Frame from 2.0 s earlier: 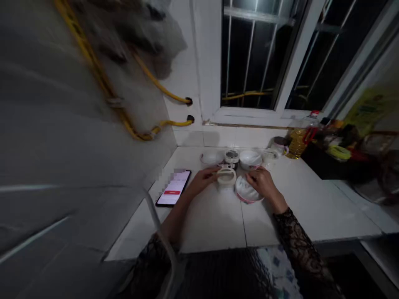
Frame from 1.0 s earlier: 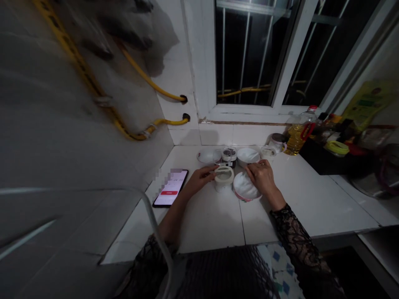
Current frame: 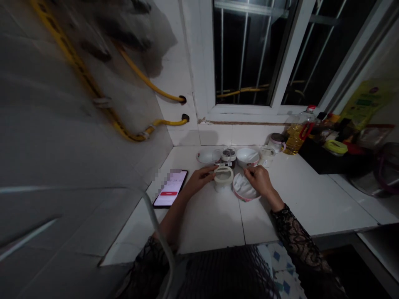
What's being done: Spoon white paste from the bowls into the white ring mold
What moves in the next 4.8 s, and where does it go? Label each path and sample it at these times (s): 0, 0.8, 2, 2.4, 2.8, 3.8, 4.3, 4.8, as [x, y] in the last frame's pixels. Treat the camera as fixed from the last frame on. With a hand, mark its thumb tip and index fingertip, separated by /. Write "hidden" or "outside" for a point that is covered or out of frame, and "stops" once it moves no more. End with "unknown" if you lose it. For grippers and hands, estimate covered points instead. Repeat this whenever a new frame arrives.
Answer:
small white plastic spoon: [245, 177] [250, 176] [248, 172] [246, 174] [246, 175] [234, 168] [250, 173] [242, 181]
right hand: [244, 169]/[248, 179] [254, 164]/[259, 175] [247, 169]/[252, 178] [245, 172]/[255, 179] [245, 172]/[255, 179] [229, 171]/[235, 177] [251, 166]/[254, 175] [239, 178]/[245, 186]

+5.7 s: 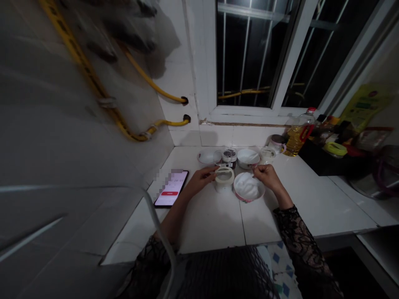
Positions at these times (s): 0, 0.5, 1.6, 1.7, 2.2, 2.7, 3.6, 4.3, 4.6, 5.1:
small white plastic spoon: [251, 177] [248, 170] [248, 180] [247, 181] [249, 179] [251, 176] [242, 170] [246, 182] [247, 182] [251, 177]
right hand: [252, 168]/[261, 177] [254, 160]/[258, 173] [247, 175]/[255, 182] [246, 176]/[255, 183] [248, 174]/[260, 178] [253, 166]/[263, 175] [251, 164]/[254, 175] [244, 178]/[256, 183] [245, 177]/[258, 182] [252, 169]/[263, 178]

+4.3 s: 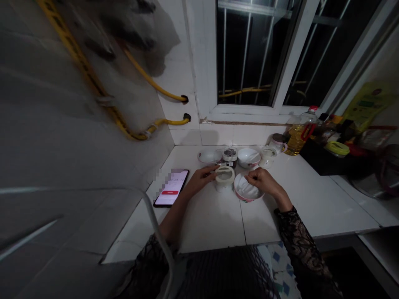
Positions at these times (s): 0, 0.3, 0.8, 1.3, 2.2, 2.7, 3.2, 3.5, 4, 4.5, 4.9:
small white plastic spoon: [247, 182] [248, 181] [251, 177] [240, 168] [238, 171] [254, 173] [245, 183] [248, 180] [248, 182] [252, 176] [243, 166]
right hand: [245, 177]/[257, 182] [246, 177]/[259, 181] [252, 168]/[264, 178] [251, 159]/[254, 173] [246, 165]/[251, 176] [256, 165]/[261, 175] [243, 180]/[255, 186] [246, 175]/[259, 181] [247, 177]/[261, 181] [254, 168]/[265, 178] [252, 158]/[256, 172]

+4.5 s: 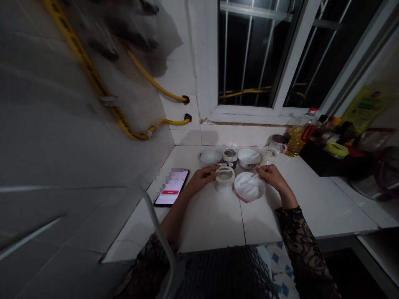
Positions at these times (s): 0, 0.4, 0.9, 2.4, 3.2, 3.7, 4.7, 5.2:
small white plastic spoon: [252, 177] [243, 167] [235, 170] [246, 182] [248, 181] [252, 176] [248, 170] [249, 181]
right hand: [254, 168]/[265, 178] [252, 158]/[255, 173] [244, 167]/[247, 174] [245, 178]/[255, 184] [247, 176]/[260, 181] [255, 164]/[262, 176] [257, 160]/[261, 172] [249, 177]/[258, 183]

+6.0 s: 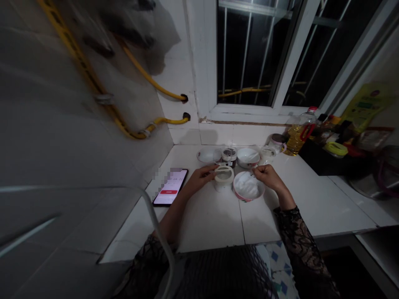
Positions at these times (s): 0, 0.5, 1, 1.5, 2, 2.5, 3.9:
small white plastic spoon: [250, 177] [250, 169] [234, 171] [247, 172] [245, 184] [251, 180] [246, 166]
right hand: [251, 170]/[263, 176] [254, 161]/[259, 173] [240, 168]/[244, 176] [247, 171]/[254, 180] [243, 182]/[257, 185] [249, 173]/[261, 181] [254, 158]/[257, 172]

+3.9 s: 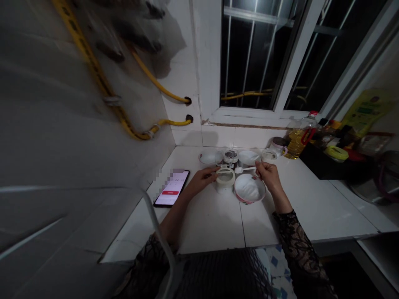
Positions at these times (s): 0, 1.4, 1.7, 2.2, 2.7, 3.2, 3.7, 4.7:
small white plastic spoon: [247, 169] [255, 176] [251, 177] [253, 178] [250, 177] [246, 182] [251, 177] [254, 176]
right hand: [255, 160]/[258, 174] [259, 166]/[261, 175] [254, 171]/[255, 179] [255, 169]/[257, 179] [252, 171]/[257, 180] [244, 176]/[255, 183] [252, 169]/[256, 179] [257, 167]/[261, 177]

